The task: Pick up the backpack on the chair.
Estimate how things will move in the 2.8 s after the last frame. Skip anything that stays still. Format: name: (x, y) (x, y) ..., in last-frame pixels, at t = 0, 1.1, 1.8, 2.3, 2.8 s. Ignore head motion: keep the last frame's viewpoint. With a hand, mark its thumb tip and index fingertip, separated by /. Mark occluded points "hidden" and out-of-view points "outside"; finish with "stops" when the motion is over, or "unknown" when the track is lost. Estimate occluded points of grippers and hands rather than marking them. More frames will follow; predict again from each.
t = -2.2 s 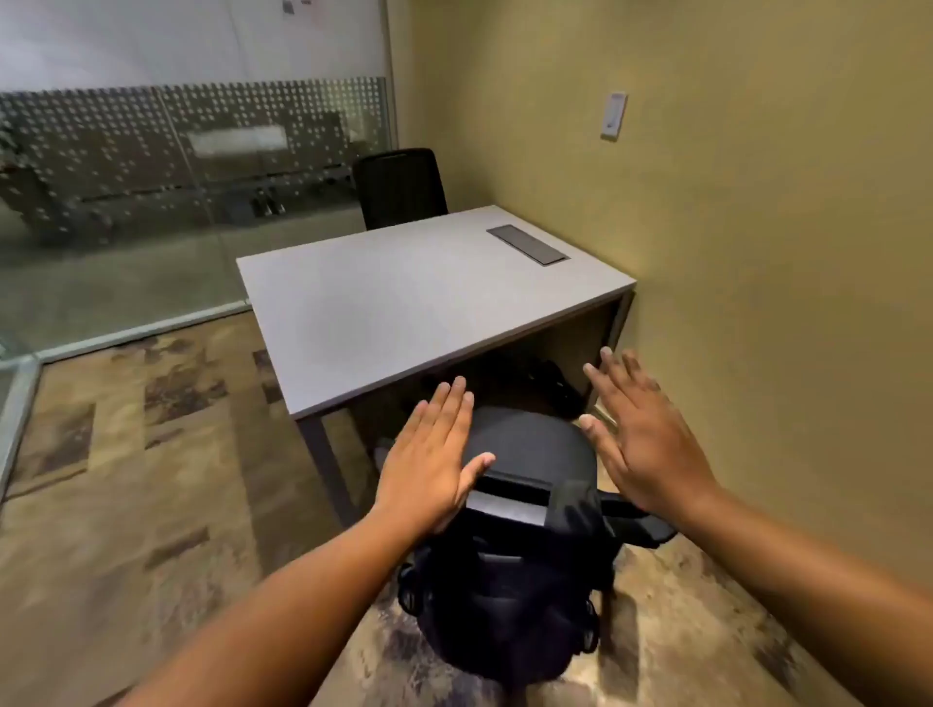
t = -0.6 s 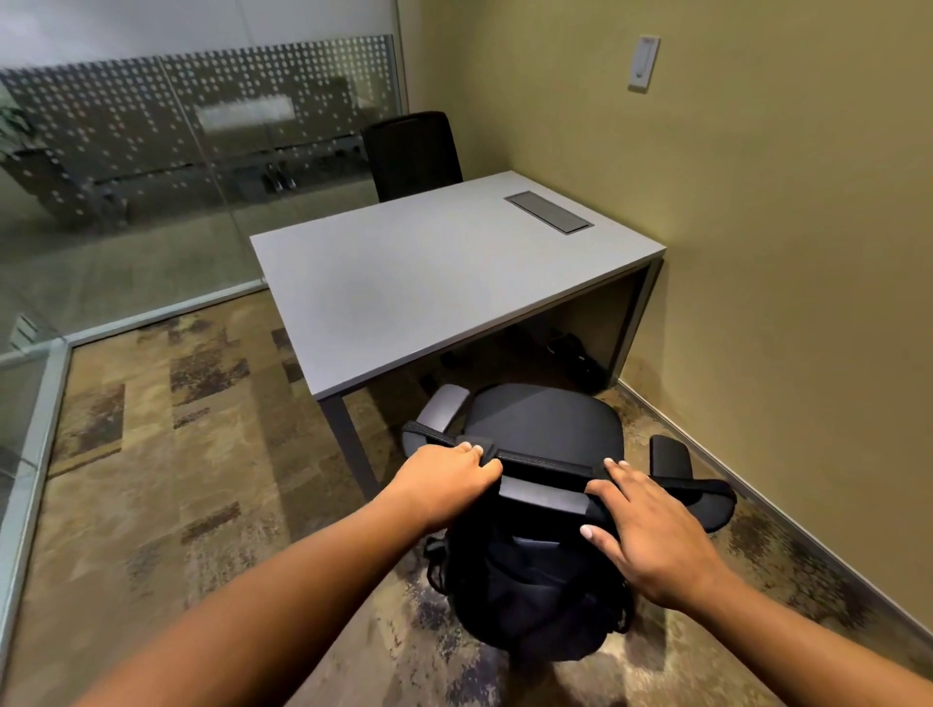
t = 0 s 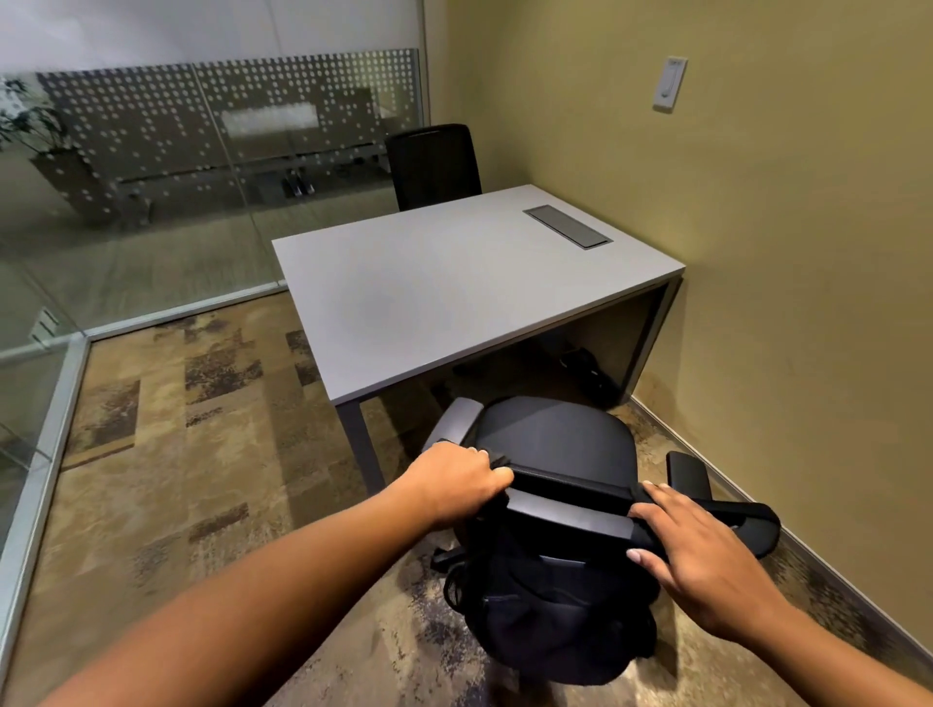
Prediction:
black backpack: (557, 605) (519, 593) (530, 613) (554, 602) (636, 649)
left hand: (484, 479)/(490, 470) (404, 493)/(401, 488) (440, 570)/(438, 558) (452, 557)/(458, 543) (554, 599)/(564, 588)
right hand: (629, 549)/(626, 508) (616, 548)/(610, 509) (594, 549)/(601, 508) (647, 546)/(673, 507) (762, 590)/(790, 566)

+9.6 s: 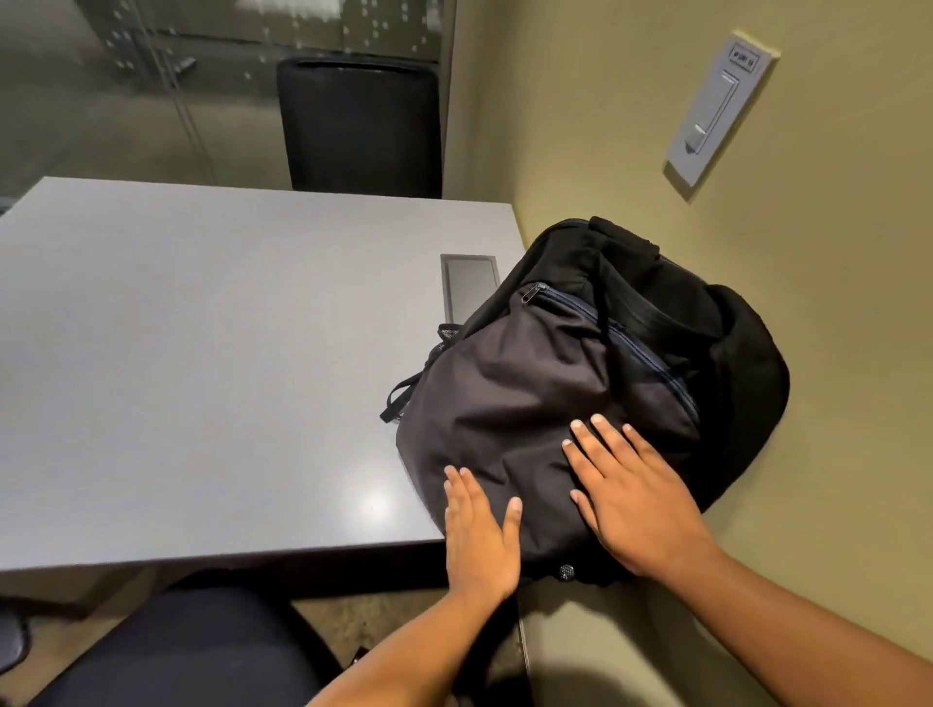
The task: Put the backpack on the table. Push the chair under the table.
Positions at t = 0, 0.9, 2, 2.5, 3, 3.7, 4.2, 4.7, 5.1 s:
black backpack: (590, 394) (608, 370) (601, 373) (575, 382) stops
left hand: (512, 495)/(458, 465) (512, 431)/(473, 400) (495, 466)/(464, 411) (486, 674)/(444, 569) outside outside unknown
right hand: (577, 491)/(577, 446) (554, 436)/(565, 395) (558, 471)/(574, 423) outside/(610, 646) outside outside unknown

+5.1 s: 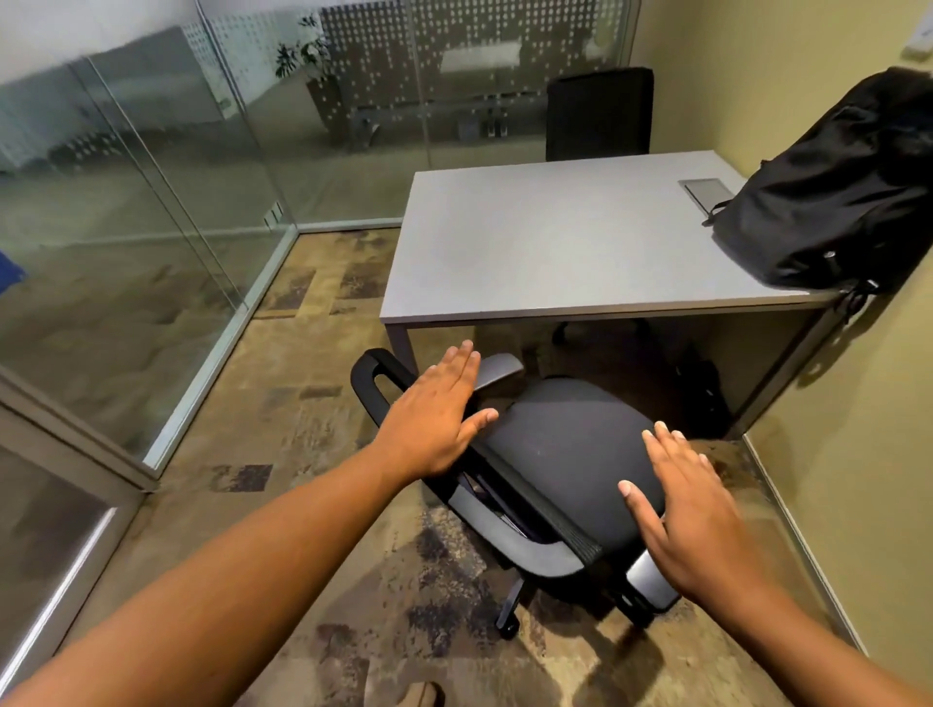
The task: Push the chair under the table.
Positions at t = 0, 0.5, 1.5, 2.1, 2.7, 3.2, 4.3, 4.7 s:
left hand: (493, 406)/(474, 346) (403, 393)/(416, 348) (394, 386)/(413, 363) (390, 379)/(411, 359) (442, 420)/(450, 399) (530, 464)/(518, 439) (556, 473)/(535, 445) (551, 458)/(532, 431)
right hand: (625, 485)/(645, 432) (479, 470)/(514, 431) (470, 485)/(516, 473) (469, 481)/(500, 473) (586, 503)/(593, 480) (710, 494)/(702, 472) (769, 487)/(745, 463) (758, 474)/(733, 450)

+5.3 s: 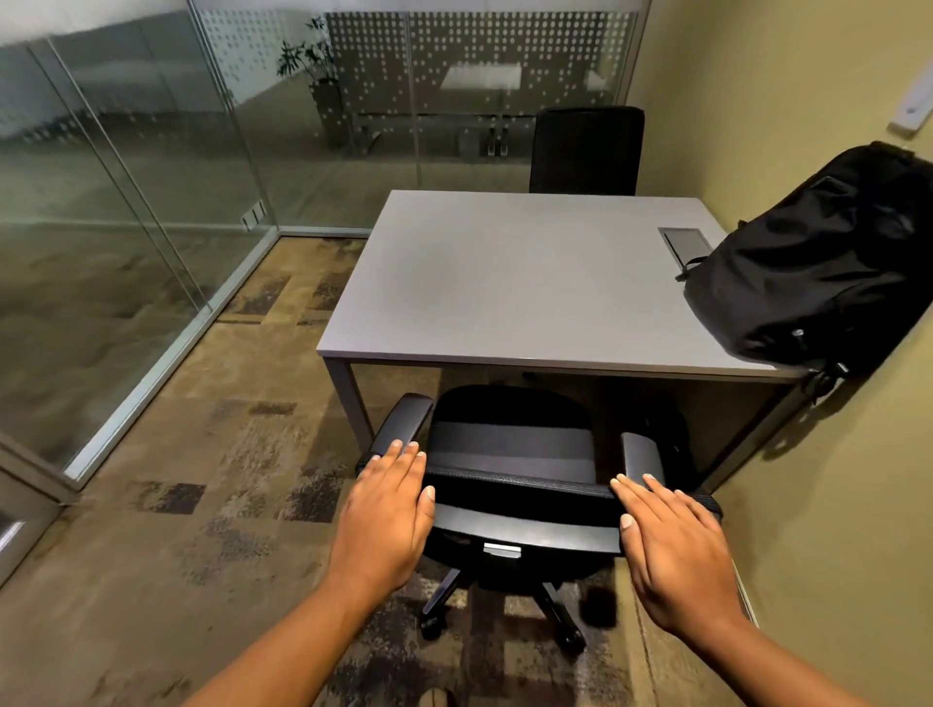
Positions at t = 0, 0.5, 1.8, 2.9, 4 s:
black office chair with armrests: (513, 484) (513, 484) (516, 396) (526, 363) (529, 336)
left hand: (429, 484)/(421, 451) (436, 413)/(431, 395) (465, 321)/(455, 315) (470, 306)/(460, 299) (475, 280)/(463, 257)
right hand: (626, 516)/(614, 487) (604, 432)/(603, 415) (598, 330)/(598, 327) (598, 314)/(596, 309) (598, 283)/(599, 264)

